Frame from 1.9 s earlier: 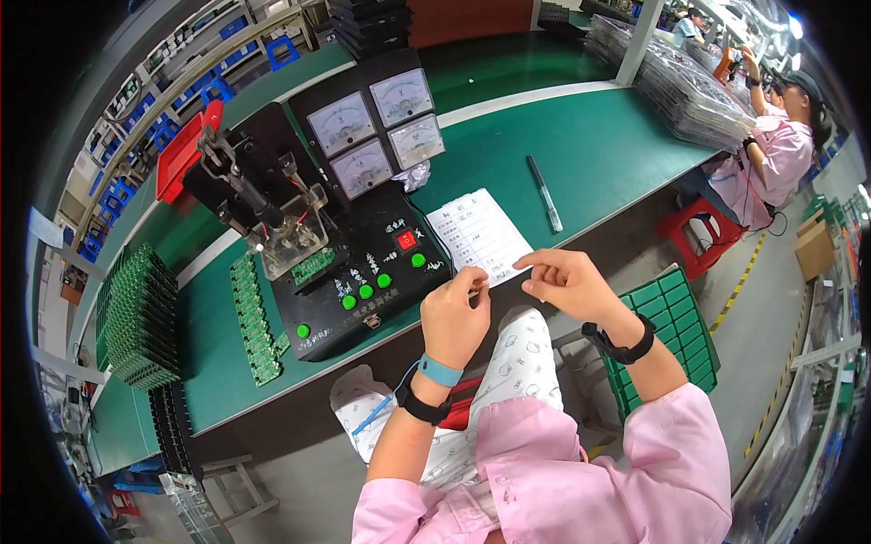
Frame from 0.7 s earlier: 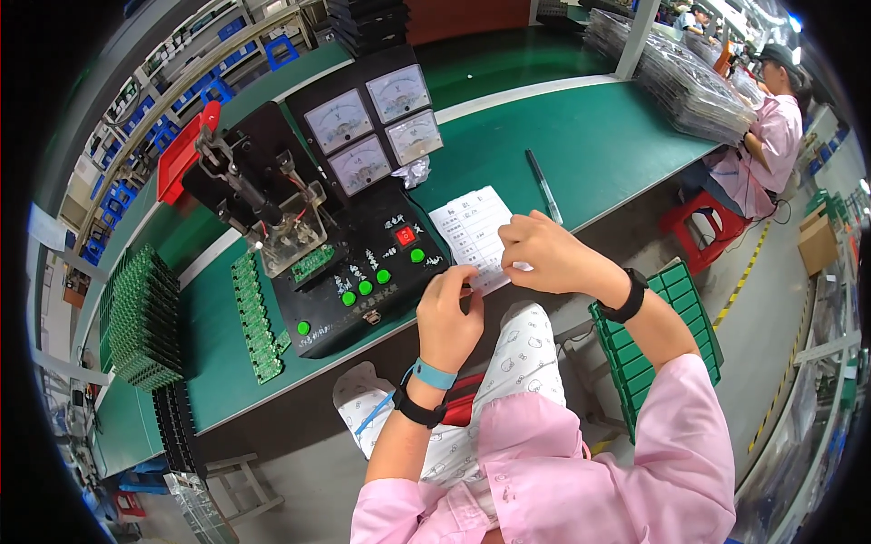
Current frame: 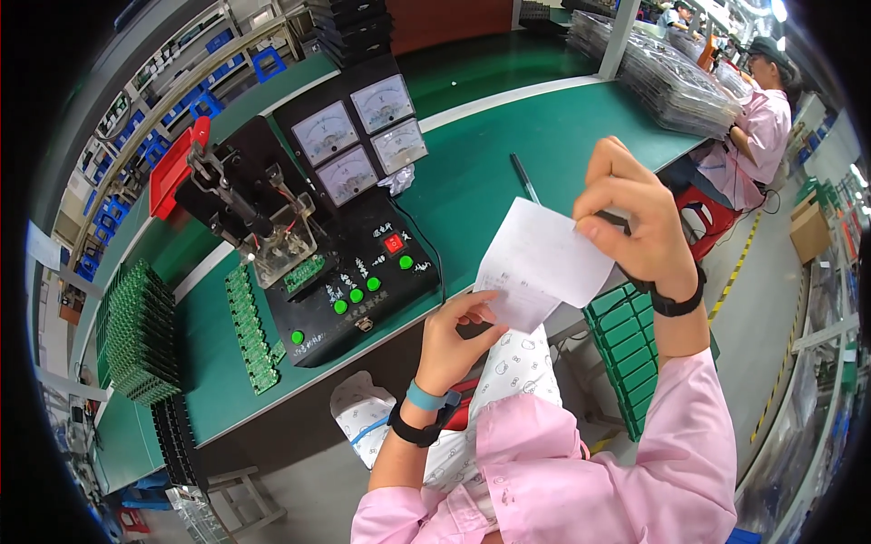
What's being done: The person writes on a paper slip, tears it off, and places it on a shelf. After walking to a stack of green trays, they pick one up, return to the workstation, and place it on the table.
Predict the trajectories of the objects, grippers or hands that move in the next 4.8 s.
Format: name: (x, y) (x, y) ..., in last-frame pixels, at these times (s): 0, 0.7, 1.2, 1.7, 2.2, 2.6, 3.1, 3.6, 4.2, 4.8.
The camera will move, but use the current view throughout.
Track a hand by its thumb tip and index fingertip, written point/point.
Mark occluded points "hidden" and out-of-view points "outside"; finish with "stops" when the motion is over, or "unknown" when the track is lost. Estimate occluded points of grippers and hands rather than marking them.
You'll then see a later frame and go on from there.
handwritten white paper slip: (547, 252) (611, 125) (569, 167) (481, 236) (485, 244) (485, 242) (487, 243) (485, 244) stops
pad of white printed slips: (514, 299) (512, 259) (494, 286) stops
left hand: (498, 338)/(490, 297) (475, 245)/(475, 252) (466, 206)/(468, 184) (481, 302)/(478, 276) (482, 304)/(487, 282) stops
right hand: (579, 237)/(583, 224) (649, 100)/(643, 106) (591, 153)/(591, 152) (529, 282)/(517, 278) (511, 216)/(492, 200) (470, 211)/(459, 200) (460, 215)/(450, 199) (459, 215)/(451, 197) (458, 216)/(444, 183) (458, 210)/(447, 178)

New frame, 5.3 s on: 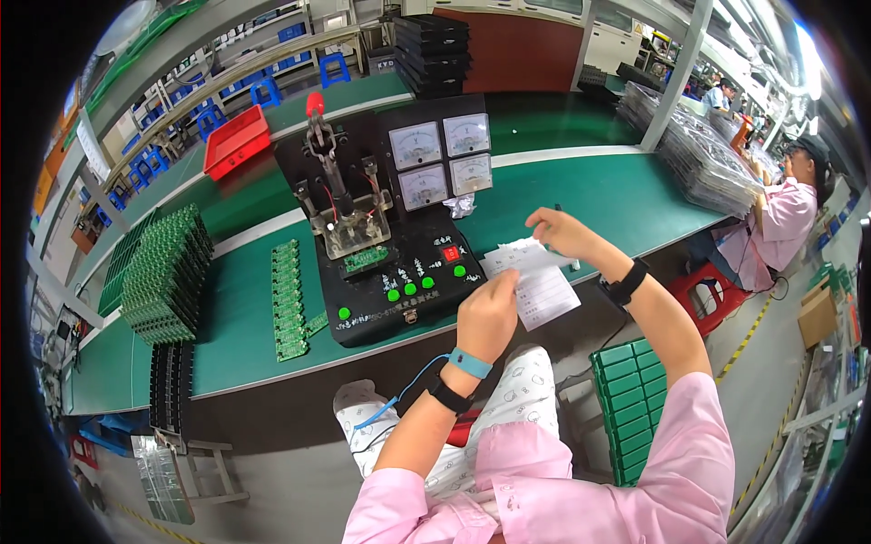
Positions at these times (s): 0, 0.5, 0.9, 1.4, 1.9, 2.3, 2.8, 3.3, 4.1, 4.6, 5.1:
handwritten white paper slip: (524, 257) (498, 213) (397, 415) (337, 388) (224, 302) (197, 301) (219, 268) (206, 297) (201, 284) (213, 266) (198, 275)
pad of white printed slips: (543, 295) (543, 295) (536, 283) (532, 235) hidden outside stops
dark marker pen: (559, 215) (559, 215) (559, 215) (559, 215) (559, 215) (559, 215) (559, 215) (559, 215) (559, 215) (561, 240) (571, 241)
left hand: (511, 293)/(519, 279) (460, 244)/(457, 229) (337, 398)/(327, 394) (276, 427)/(284, 412) (166, 339)/(175, 338) (169, 367)/(159, 351) (175, 306)/(168, 290) (165, 336)/(158, 326) (153, 302)/(156, 283) (160, 278)/(161, 271) (152, 286)/(155, 276)
right hand: (540, 240)/(529, 224) (530, 275)/(525, 237) (531, 276)/(533, 243) (570, 240)/(564, 232) outside outside outside outside (568, 227)/(578, 226) (569, 281)/(579, 281) (567, 243)/(574, 245)

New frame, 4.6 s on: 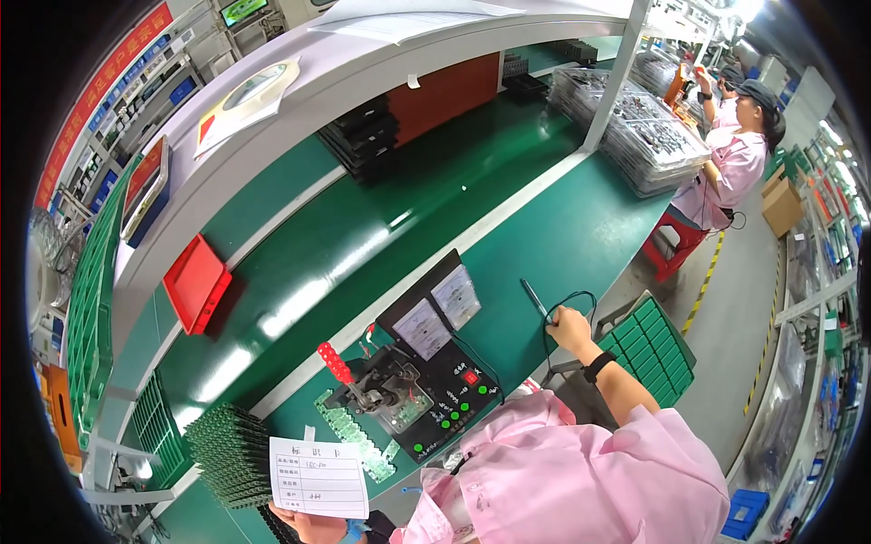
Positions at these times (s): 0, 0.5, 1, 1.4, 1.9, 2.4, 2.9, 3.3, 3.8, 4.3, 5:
handwritten white paper slip: (318, 477) (307, 489) (278, 515) (285, 526) (297, 542) outside outside outside hidden outside outside
dark marker pen: (539, 305) (547, 300) (587, 32) (388, 15) hidden hidden hidden hidden hidden hidden hidden
left hand: (297, 512)/(286, 504) (289, 516)/(280, 506) (270, 491)/(271, 486) (264, 481)/(266, 473) (325, 531)/(320, 531) outside outside outside outside outside outside
right hand: (551, 326)/(559, 323) (541, 291)/(547, 288) (595, 57)/(591, 49) (430, 24)/(425, 24) (518, 246)/(487, 240) outside/(398, 542) outside outside outside outside outside

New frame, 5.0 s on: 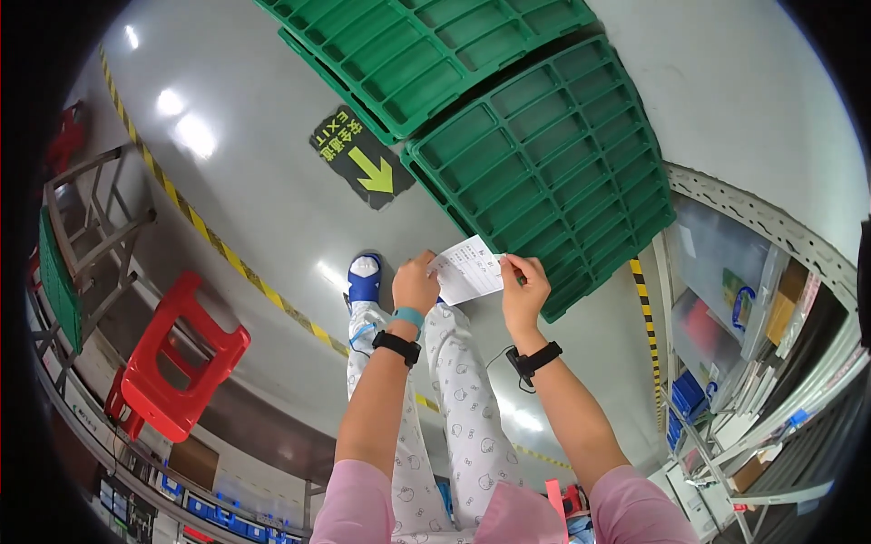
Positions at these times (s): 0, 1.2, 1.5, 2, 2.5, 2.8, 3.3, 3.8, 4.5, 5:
handwritten white paper slip: (465, 269) (459, 280) (448, 284) (492, 317) hidden hidden hidden hidden hidden hidden
left hand: (433, 272)/(432, 259) (340, 386)/(335, 382) (392, 484)/(387, 475) (411, 474)/(410, 470) (295, 501)/(296, 494) (265, 515)/(264, 509) (229, 504)/(228, 500) (195, 464)/(196, 458) (179, 483)/(177, 481) outside
right hand: (504, 261)/(507, 257) (495, 253)/(506, 256) (501, 244)/(515, 230) (394, 364)/(404, 367) (220, 456)/(224, 454) (212, 455)/(212, 447) (198, 455)/(201, 452) (116, 405)/(116, 399) (131, 433)/(135, 432) (170, 487)/(181, 484)

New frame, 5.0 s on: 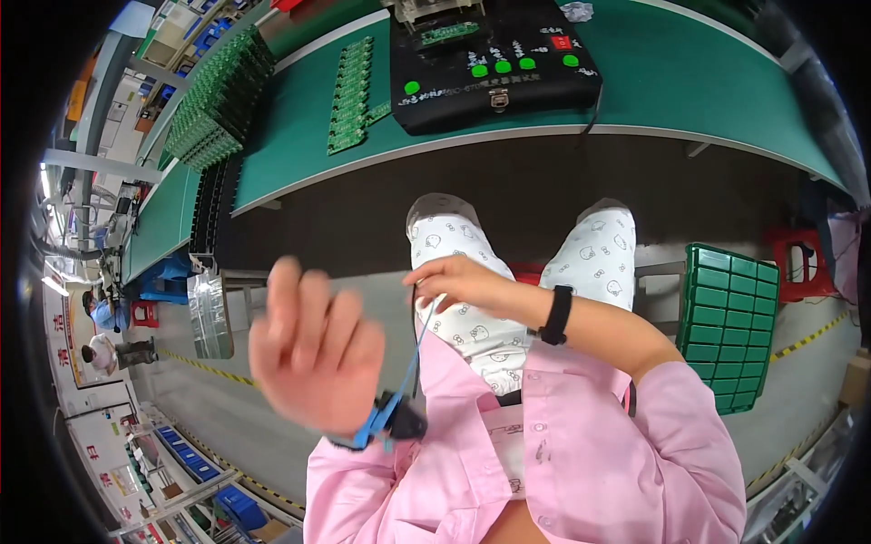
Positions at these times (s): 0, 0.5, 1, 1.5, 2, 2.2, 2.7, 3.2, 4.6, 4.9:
left hand: (270, 323)/(273, 332) (313, 343)/(315, 345) (247, 337)/(250, 332) (462, 264)/(448, 249) (381, 258)/(371, 249) (445, 262)/(446, 267) (549, 284)/(552, 294) (542, 239)/(549, 244) (458, 157)/(459, 150) (455, 158)/(456, 152)
right hand: (418, 291)/(404, 283) (625, 177)/(608, 151) (665, 200)/(650, 190) (549, 317)/(526, 313) (534, 282)/(526, 299) (536, 295)/(530, 314) (569, 235)/(549, 232) (593, 207)/(568, 199) (583, 154)/(575, 157) (573, 156)/(568, 157)

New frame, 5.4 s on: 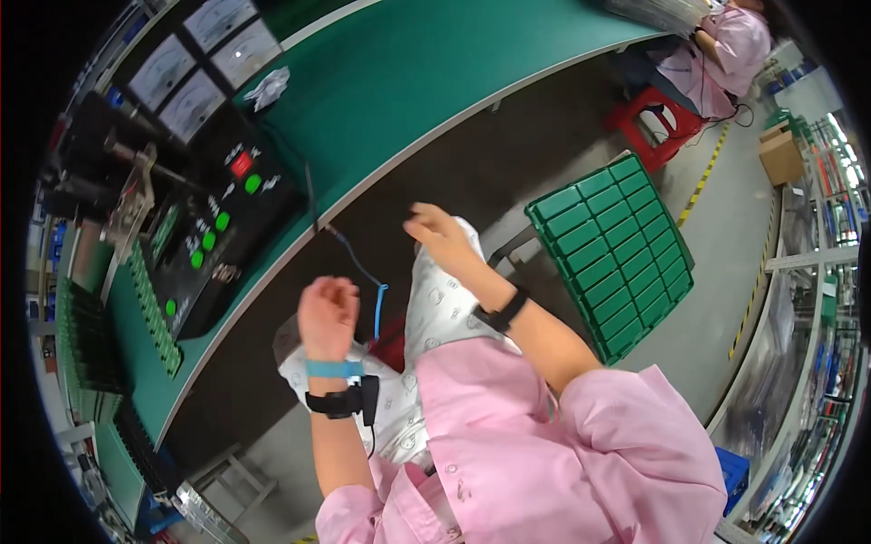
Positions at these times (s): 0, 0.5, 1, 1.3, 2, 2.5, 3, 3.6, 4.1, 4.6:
green plastic compartment tray: (612, 254) (612, 254) (612, 254) (609, 242) (660, 239) (728, 292) (687, 261) (666, 260) (662, 227) (639, 251)
left hand: (322, 286)/(331, 280) (533, 282)/(533, 266) (535, 285)/(544, 258) (528, 285)/(542, 259) (530, 284)/(543, 255) (523, 285)/(536, 255) (595, 204)/(608, 219) (642, 280)/(632, 233) (624, 265)/(618, 224) (614, 249)/(605, 225)
right hand: (411, 232)/(412, 220) (550, 271)/(555, 267) (552, 265)/(554, 265) (554, 265)/(557, 265) (676, 258)/(675, 259) (737, 331)/(737, 327) (638, 325)/(639, 318) (517, 423)/(516, 419) (577, 505)/(568, 507) (742, 418)/(749, 429)

